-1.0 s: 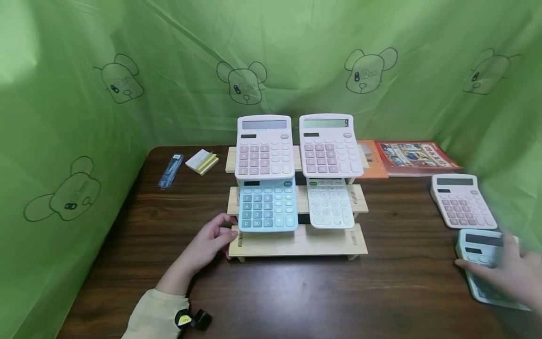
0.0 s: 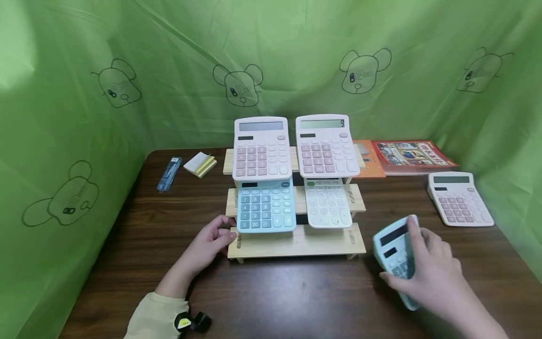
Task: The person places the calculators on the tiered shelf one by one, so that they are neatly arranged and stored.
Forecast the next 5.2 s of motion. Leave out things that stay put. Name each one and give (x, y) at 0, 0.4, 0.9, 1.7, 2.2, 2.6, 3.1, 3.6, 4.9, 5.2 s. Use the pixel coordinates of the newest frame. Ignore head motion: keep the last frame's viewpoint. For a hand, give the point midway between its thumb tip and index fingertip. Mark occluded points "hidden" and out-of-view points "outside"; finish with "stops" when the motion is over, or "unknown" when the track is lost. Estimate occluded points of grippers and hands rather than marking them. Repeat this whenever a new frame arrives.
light blue calculator: (406, 262) (376, 259) (357, 261) (321, 266) (299, 265) (287, 262) (278, 258) (271, 250) stops
right hand: (397, 247) (366, 248) (344, 252) (318, 257) (304, 273) (296, 275) (290, 272) (281, 268) stops

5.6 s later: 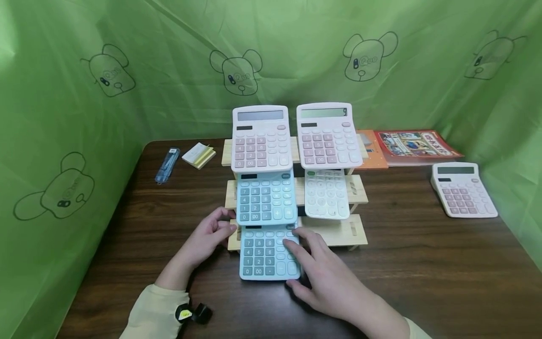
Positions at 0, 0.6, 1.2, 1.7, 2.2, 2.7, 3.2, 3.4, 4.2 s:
pink calculator: (464, 189) (464, 189) (462, 189) (462, 191) (450, 196) (421, 213) (394, 240) (381, 252) (348, 252)
right hand: (285, 265) (386, 231) (458, 194) (458, 196) (446, 197) (417, 218) (391, 251) (378, 264) (341, 263)

